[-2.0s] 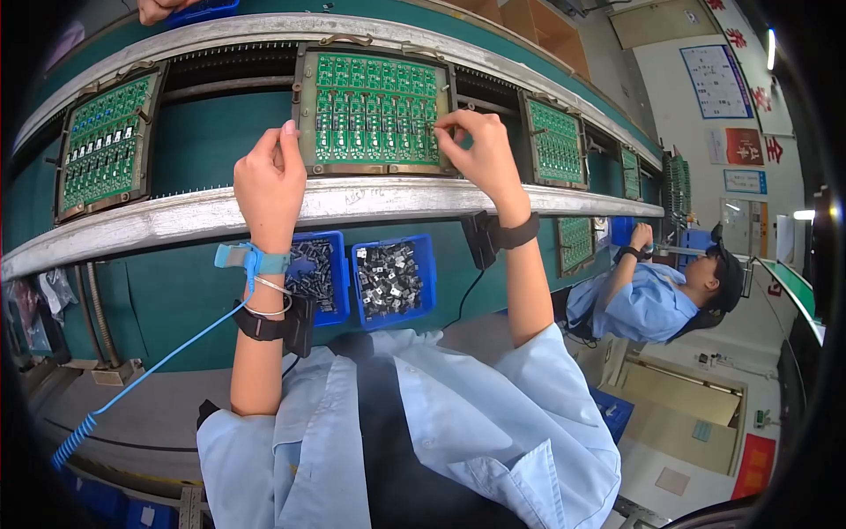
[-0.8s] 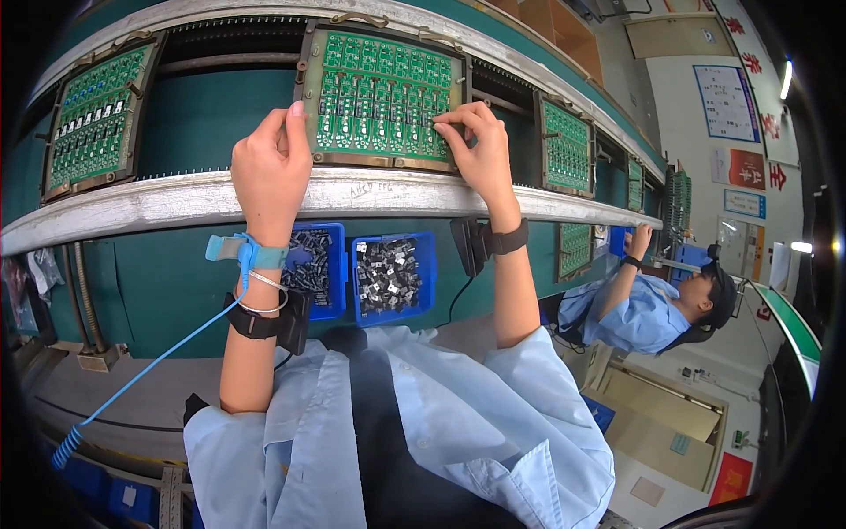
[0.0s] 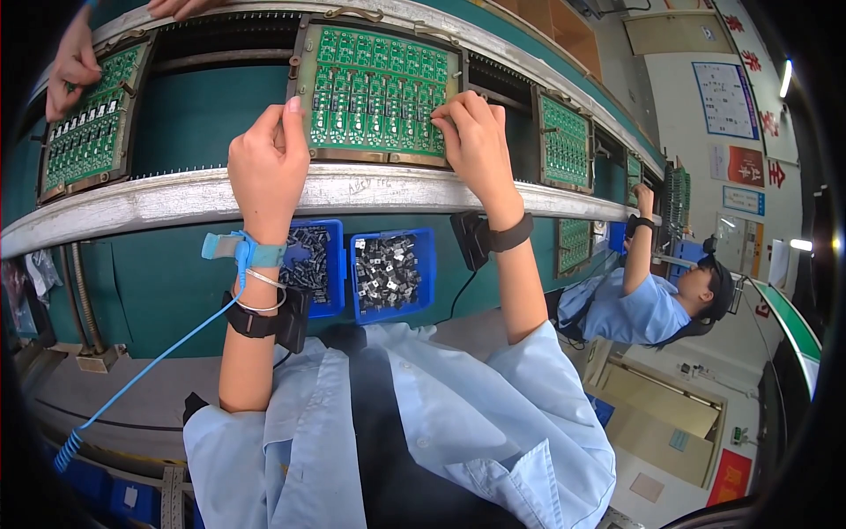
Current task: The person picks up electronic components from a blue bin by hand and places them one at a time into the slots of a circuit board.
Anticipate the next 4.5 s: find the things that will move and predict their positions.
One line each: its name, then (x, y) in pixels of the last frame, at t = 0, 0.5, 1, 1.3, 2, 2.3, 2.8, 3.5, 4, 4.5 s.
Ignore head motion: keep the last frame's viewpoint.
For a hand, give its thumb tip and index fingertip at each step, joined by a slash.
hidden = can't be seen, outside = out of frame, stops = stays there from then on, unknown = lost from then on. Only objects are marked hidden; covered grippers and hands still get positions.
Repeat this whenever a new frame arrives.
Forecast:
black cylindrical capacitor: (432, 118) (430, 120) (436, 112) (431, 113) (446, 99) (440, 103) (436, 103) (428, 109) (427, 109) (442, 94)
left hand: (297, 100)/(295, 132) (299, 100)/(297, 132) (301, 101)/(298, 134) (304, 101)/(298, 133) (307, 100)/(305, 128) (304, 102)/(307, 126) (304, 102)/(307, 126) (305, 102)/(311, 126) (303, 104)/(310, 126) (292, 104)/(311, 117)
right hand: (440, 120)/(441, 116) (437, 121)/(438, 118) (444, 118)/(443, 108) (438, 118)/(438, 111) (454, 102)/(452, 95) (450, 107)/(444, 99) (444, 104)/(442, 101) (438, 107)/(435, 108) (436, 108)/(432, 107) (456, 102)/(448, 93)

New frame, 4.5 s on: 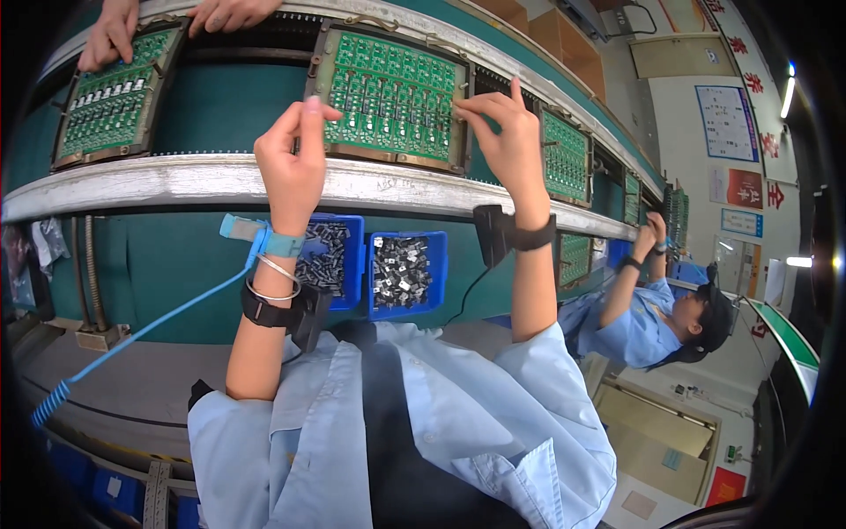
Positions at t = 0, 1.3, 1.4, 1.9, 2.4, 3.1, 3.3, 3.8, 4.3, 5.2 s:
black cylindrical capacitor: (453, 104) (451, 183) (458, 176) (454, 116) (445, 117) stops
silver and black USB connector: hidden hidden hidden hidden hidden (421, 211) (392, 184) (311, 115) (310, 117) (318, 114)
left hand: (317, 101)/(333, 116) (329, 256)/(321, 254) (339, 257)/(332, 250) (406, 275)/(414, 262) (406, 286)/(420, 275) (417, 222)/(417, 207) (314, 119)/(308, 114) (314, 114)/(308, 118) (319, 114)/(309, 119) (325, 113)/(315, 117)
right hand: (466, 112)/(460, 104) (453, 190)/(444, 178) (460, 181)/(453, 172) (456, 119)/(456, 115) (450, 120)/(453, 115) (450, 121)/(452, 121) (447, 119)/(450, 119) (445, 118)/(449, 118) (447, 117)/(450, 117) (452, 114)/(455, 111)

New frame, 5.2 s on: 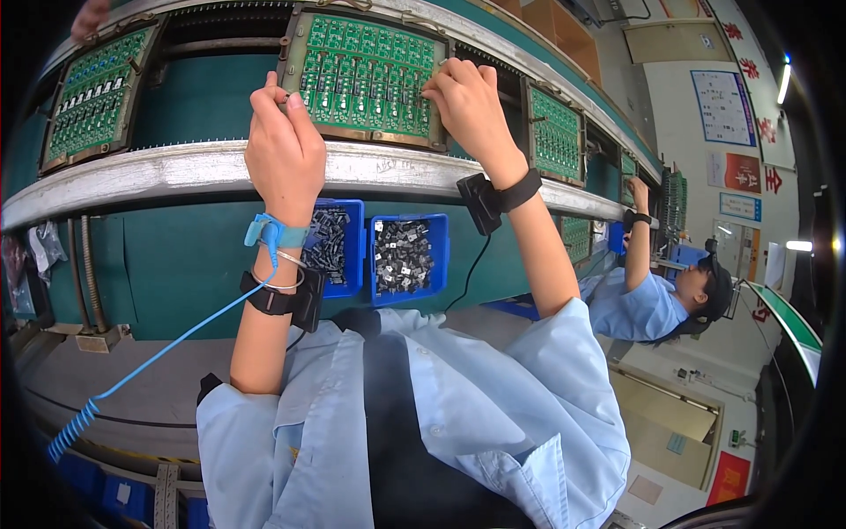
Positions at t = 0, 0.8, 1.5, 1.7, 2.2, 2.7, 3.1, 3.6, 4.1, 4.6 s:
silver and black USB connector: (287, 97) (295, 97) (301, 96) (297, 97) (312, 101) (313, 100) (311, 56) (301, 50) (303, 56) (302, 60)
left hand: (294, 94)/(285, 100) (301, 94)/(292, 100) (308, 94)/(298, 96) (306, 95)/(295, 90) (322, 101)/(310, 97) (314, 112)/(309, 86) (297, 60)/(304, 45) (292, 52)/(294, 52) (295, 58)/(297, 55) (292, 60)/(296, 57)
right hand: (430, 92)/(433, 88) (428, 92)/(433, 91) (432, 95)/(436, 94) (430, 96)/(433, 95) (442, 120)/(424, 103) (454, 132)/(439, 105) (410, 261)/(415, 253) (399, 274)/(403, 267) (405, 267)/(409, 263) (405, 267)/(411, 264)

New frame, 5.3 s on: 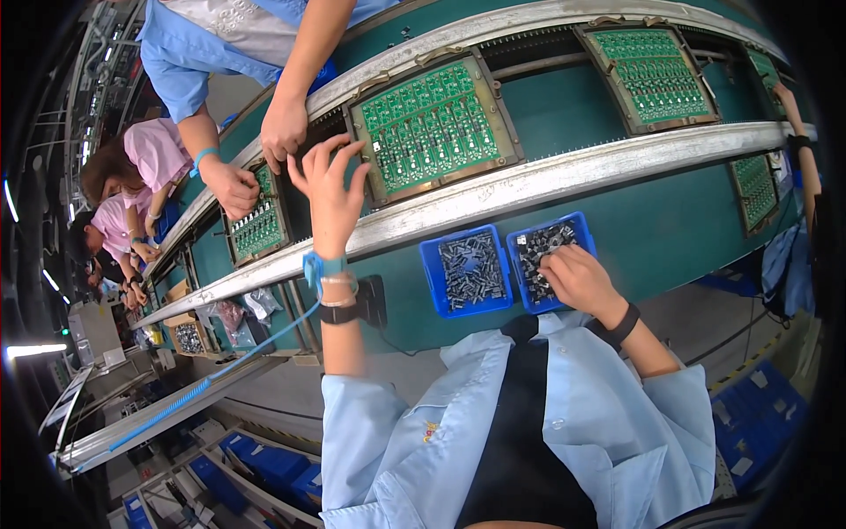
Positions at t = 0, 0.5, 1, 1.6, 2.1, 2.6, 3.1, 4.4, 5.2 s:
silver and black USB connector: (541, 268) (516, 166) (405, 121) (394, 127) (386, 140) stops
silver and black USB connector: hidden hidden hidden hidden hidden (393, 155) (396, 124) (396, 128) (400, 137)
left hand: (365, 162)/(363, 146) (559, 268)/(557, 260) (563, 259)/(569, 246) (571, 258)/(578, 242) (574, 259)/(578, 249) (397, 161)/(395, 157) (395, 128)/(394, 128) (393, 131)/(392, 128) (399, 141)/(399, 136)
right hand: (546, 271)/(548, 267) (530, 172)/(536, 159) (410, 122)/(411, 114) (399, 120)/(404, 114) (377, 113)/(378, 108) (564, 263)/(563, 253) (560, 278)/(559, 272) (560, 270)/(559, 264) (567, 267)/(560, 261)

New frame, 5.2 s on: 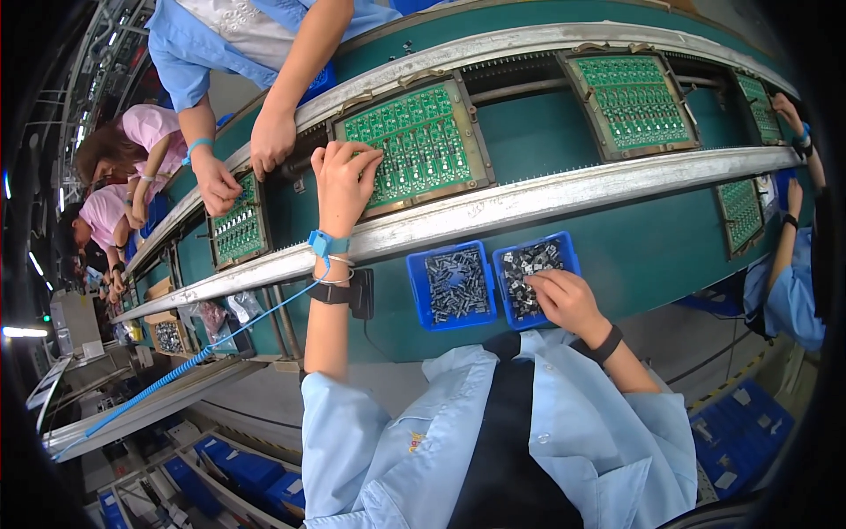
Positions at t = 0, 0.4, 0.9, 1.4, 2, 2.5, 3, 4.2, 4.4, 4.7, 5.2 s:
silver and black USB connector: (527, 278) (546, 219) (395, 132) (394, 134) (396, 132) (398, 138) (390, 147) stops
silver and black USB connector: hidden hidden hidden hidden hidden hidden hidden (372, 158) (377, 146) (366, 139) (379, 139)
left hand: (378, 158)/(378, 153) (501, 257)/(496, 248) (548, 290)/(559, 264) (546, 280)/(556, 265) (555, 278)/(560, 261) (556, 279)/(560, 263) (553, 272)/(556, 261) (379, 160)/(376, 143) (376, 145)/(373, 133) (369, 142)/(371, 130) (380, 139)/(383, 129)
right hand: (539, 287)/(532, 280) (551, 224)/(548, 208) (400, 131)/(395, 126) (404, 129)/(401, 127) (405, 129)/(402, 124) (410, 132)/(409, 133) (417, 144)/(400, 130) (553, 285)/(549, 279) (552, 285)/(548, 278) (547, 285)/(544, 270) (545, 289)/(543, 282)

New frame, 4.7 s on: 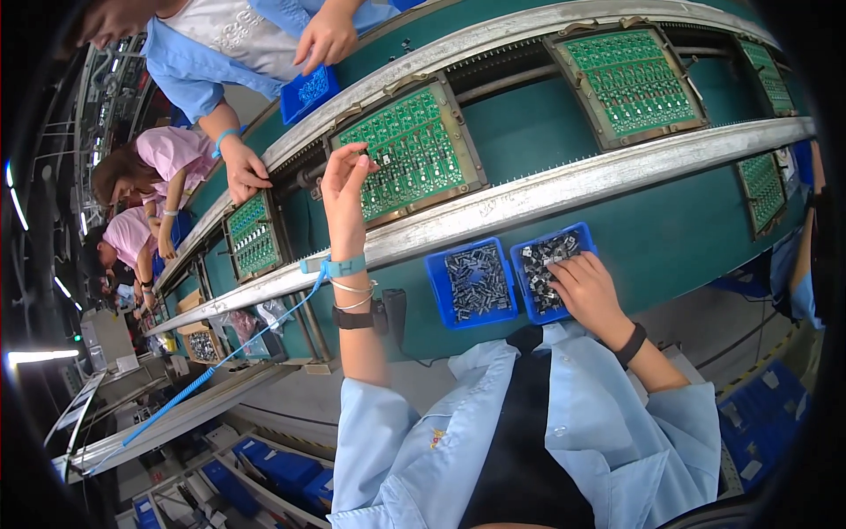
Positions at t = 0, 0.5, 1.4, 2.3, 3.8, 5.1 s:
silver and black USB connector: (366, 152) (381, 150) (394, 146) (390, 151) (400, 157) (400, 157)
left hand: (365, 158)/(366, 146) (376, 153)/(378, 143) (390, 148)/(390, 144) (385, 156)/(386, 150) (493, 296)/(493, 282) (486, 249)/(489, 240)
right hand: (557, 283)/(553, 269) (556, 288)/(553, 281) (561, 283)/(551, 275) (562, 283)/(551, 274) (503, 283)/(502, 274) (635, 162)/(633, 153)

